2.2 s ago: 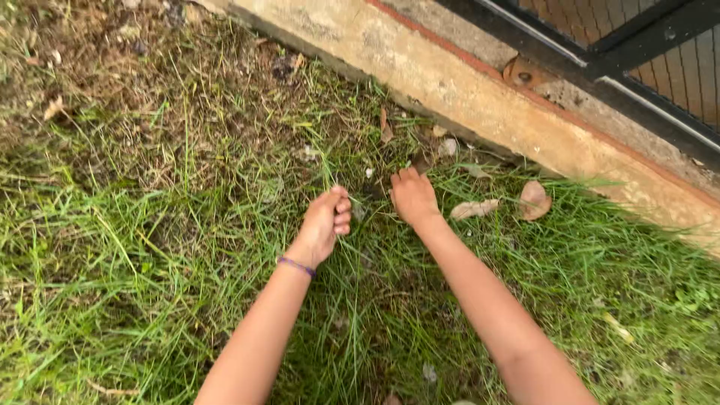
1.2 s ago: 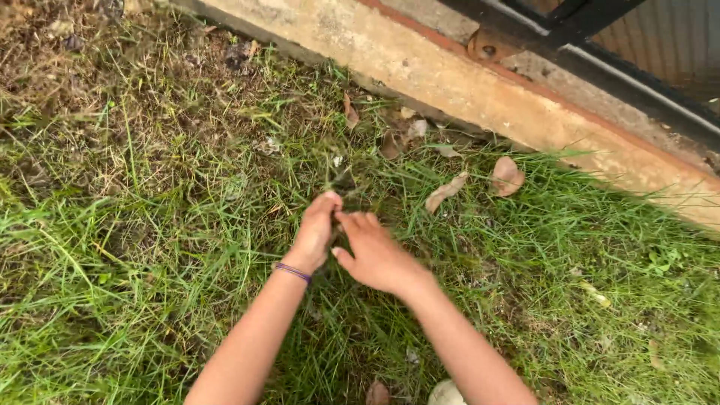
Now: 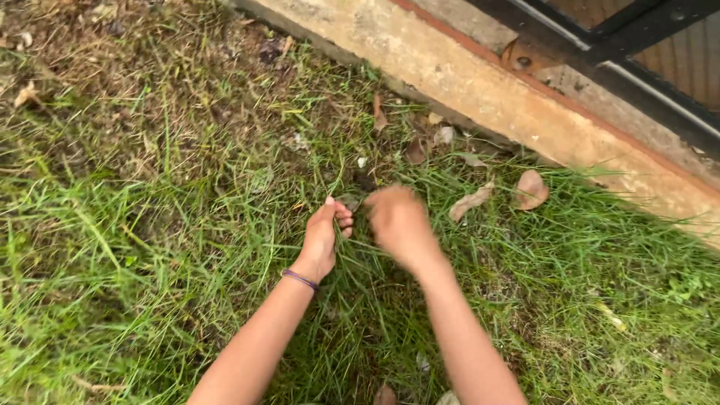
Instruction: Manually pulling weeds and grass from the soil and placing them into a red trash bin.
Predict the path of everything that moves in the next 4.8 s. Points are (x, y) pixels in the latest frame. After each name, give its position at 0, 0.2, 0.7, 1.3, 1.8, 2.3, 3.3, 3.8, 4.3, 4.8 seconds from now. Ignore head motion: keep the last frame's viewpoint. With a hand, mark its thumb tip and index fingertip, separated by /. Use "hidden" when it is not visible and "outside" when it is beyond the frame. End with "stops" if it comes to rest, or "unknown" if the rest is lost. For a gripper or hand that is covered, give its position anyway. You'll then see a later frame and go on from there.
bunch of pulled grass: (335, 214) (333, 210) (331, 215) (346, 208) (339, 206) (349, 197) (338, 204) (330, 211) (319, 208) (266, 209)
left hand: (329, 199)/(345, 209) (328, 197)/(344, 208) (326, 200)/(342, 211) (344, 191)/(362, 196) (334, 191)/(351, 199) (350, 191)/(360, 198) (335, 198)/(352, 201) (327, 197)/(340, 208) (318, 186)/(330, 200) (253, 192)/(272, 204)
right hand: (380, 211)/(370, 206) (390, 186)/(396, 182) (390, 193)/(387, 198) (370, 204)/(370, 183) (386, 169)/(391, 177) (350, 222)/(353, 215) (337, 234)/(342, 208) (405, 183)/(410, 187) (327, 212)/(322, 228) (344, 170)/(353, 171)

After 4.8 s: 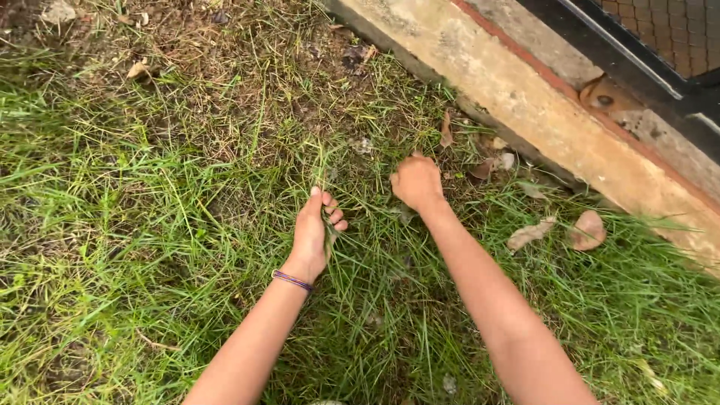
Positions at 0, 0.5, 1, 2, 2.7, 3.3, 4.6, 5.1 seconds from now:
bunch of pulled grass: (322, 205) (346, 195) (306, 200) (345, 203) (349, 207) (316, 214) (311, 254) (336, 214)
left hand: (312, 187)/(328, 201) (341, 181)/(360, 192) (299, 189)/(315, 197) (342, 191)/(352, 198) (359, 198)/(366, 206) (318, 211)/(329, 211) (315, 239)/(323, 247) (343, 216)/(352, 219)
right hand: (395, 177)/(403, 179) (351, 222)/(350, 197) (378, 167)/(387, 170) (405, 165)/(410, 165) (354, 249)/(357, 221) (377, 179)/(382, 190) (368, 273)/(386, 270) (363, 214)/(368, 210)

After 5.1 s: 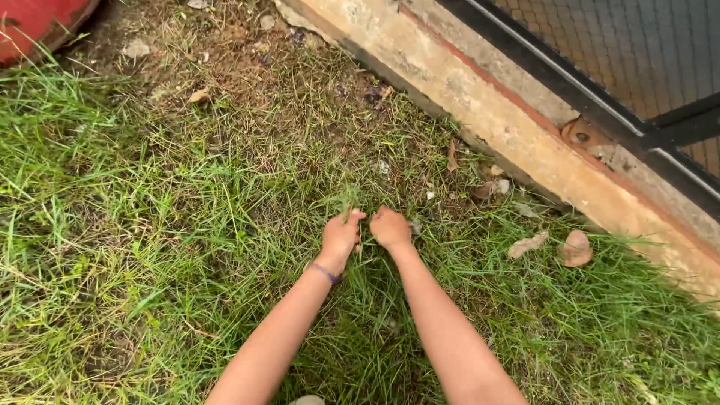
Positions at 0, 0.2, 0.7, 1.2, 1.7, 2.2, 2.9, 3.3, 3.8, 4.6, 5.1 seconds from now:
bunch of pulled grass: (350, 211) (368, 213) (301, 220) (258, 225) (273, 222) (278, 208) (293, 204) (332, 194) (329, 199) (332, 198) (351, 188)
left hand: (355, 212)/(363, 218) (380, 204)/(369, 220) (302, 214)/(314, 227) (257, 214)/(274, 225) (273, 213)/(290, 225) (274, 193)/(292, 199) (292, 194)/(307, 203) (340, 182)/(352, 190) (334, 170)/(338, 183) (330, 179)/(340, 196) (350, 169)/(353, 174)
right hand: (373, 216)/(377, 215) (372, 221)/(367, 218) (334, 241)/(330, 244) (337, 181)/(339, 187) (384, 208)/(382, 223) (333, 179)/(326, 166) (382, 194)/(384, 207) (349, 229)/(339, 199) (471, 197)/(485, 213) (367, 160)/(370, 166) (398, 150)/(392, 163)

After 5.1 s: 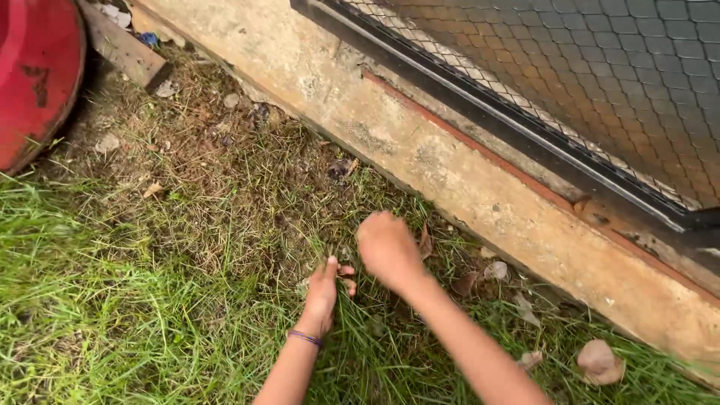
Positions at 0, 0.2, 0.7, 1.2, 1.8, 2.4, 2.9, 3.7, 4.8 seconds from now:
bunch of pulled grass: (336, 277) (343, 276) (357, 271) (344, 268) (333, 273) (306, 275) (314, 274) outside hidden
left hand: (334, 258)/(341, 259) (341, 260)/(348, 267) (352, 254)/(364, 265) (338, 249)/(346, 260) (324, 254)/(338, 261) (299, 254)/(307, 263) (304, 251)/(313, 258) outside outside
right hand: (383, 237)/(378, 251) (423, 219)/(416, 204) (416, 226)/(421, 235) (356, 193)/(350, 184) (340, 224)/(336, 227) (357, 173)/(365, 175) (363, 194)/(369, 204) (137, 395)/(168, 357) (390, 306)/(402, 305)

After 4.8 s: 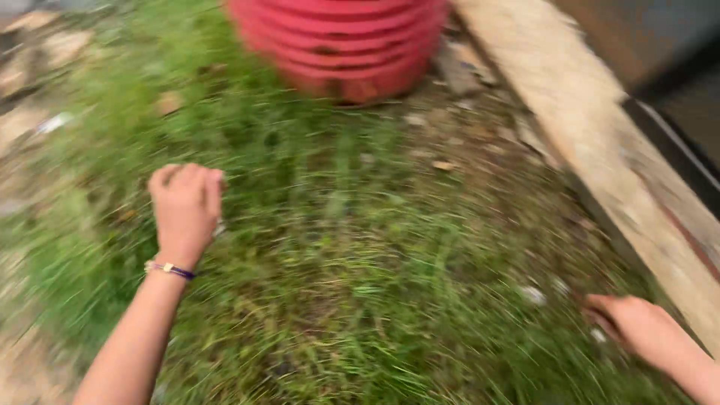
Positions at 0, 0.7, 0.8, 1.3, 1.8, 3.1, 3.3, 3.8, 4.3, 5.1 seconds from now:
bunch of pulled grass: hidden hidden hidden hidden hidden (460, 264) (460, 268) (526, 276) (536, 304) (553, 327)
left hand: (216, 173)/(219, 186) (448, 239)/(440, 241) (444, 241)/(441, 250) (499, 269)/(497, 277) (484, 243)/(455, 260) (462, 261)/(471, 268) (460, 266)/(468, 272) (528, 268)/(531, 278) (541, 301)/(543, 318) (560, 326)/(564, 341)
right hand: (587, 314)/(596, 320) (499, 253)/(494, 254) (487, 250)/(481, 251) (490, 255)/(480, 241) (474, 273)/(477, 275) (492, 239)/(493, 238) (502, 248)/(497, 253) (616, 275)/(612, 271) (582, 386)/(573, 370) (580, 351)/(572, 351)

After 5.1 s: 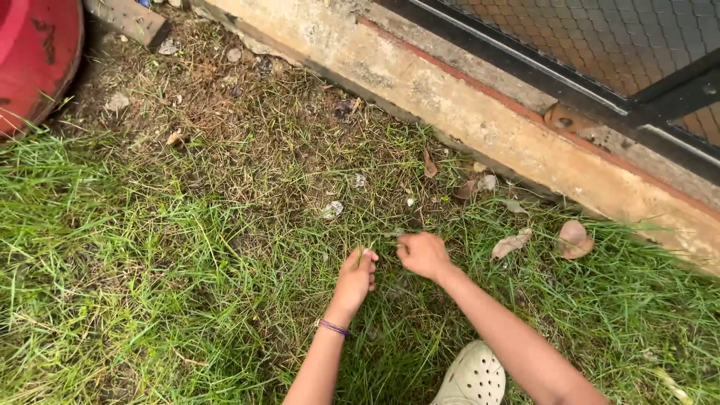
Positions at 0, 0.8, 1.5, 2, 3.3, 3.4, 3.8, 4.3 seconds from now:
bunch of pulled grass: (363, 255) (380, 250) (445, 247) (423, 261) (408, 299) (407, 302) (417, 320) (434, 340)
left hand: (367, 251)/(379, 260) (385, 252)/(389, 256) (454, 249)/(449, 268) (434, 262)/(434, 273) (415, 305)/(417, 320) (413, 307)/(415, 320) (420, 330)/(427, 342) (438, 349)/(443, 365)
right hand: (400, 250)/(398, 252) (394, 271)/(396, 282) (464, 268)/(462, 254) (452, 275)/(443, 265) (453, 296)/(441, 284) (471, 284)/(461, 282) (432, 305)/(429, 316) (444, 325)/(441, 336)

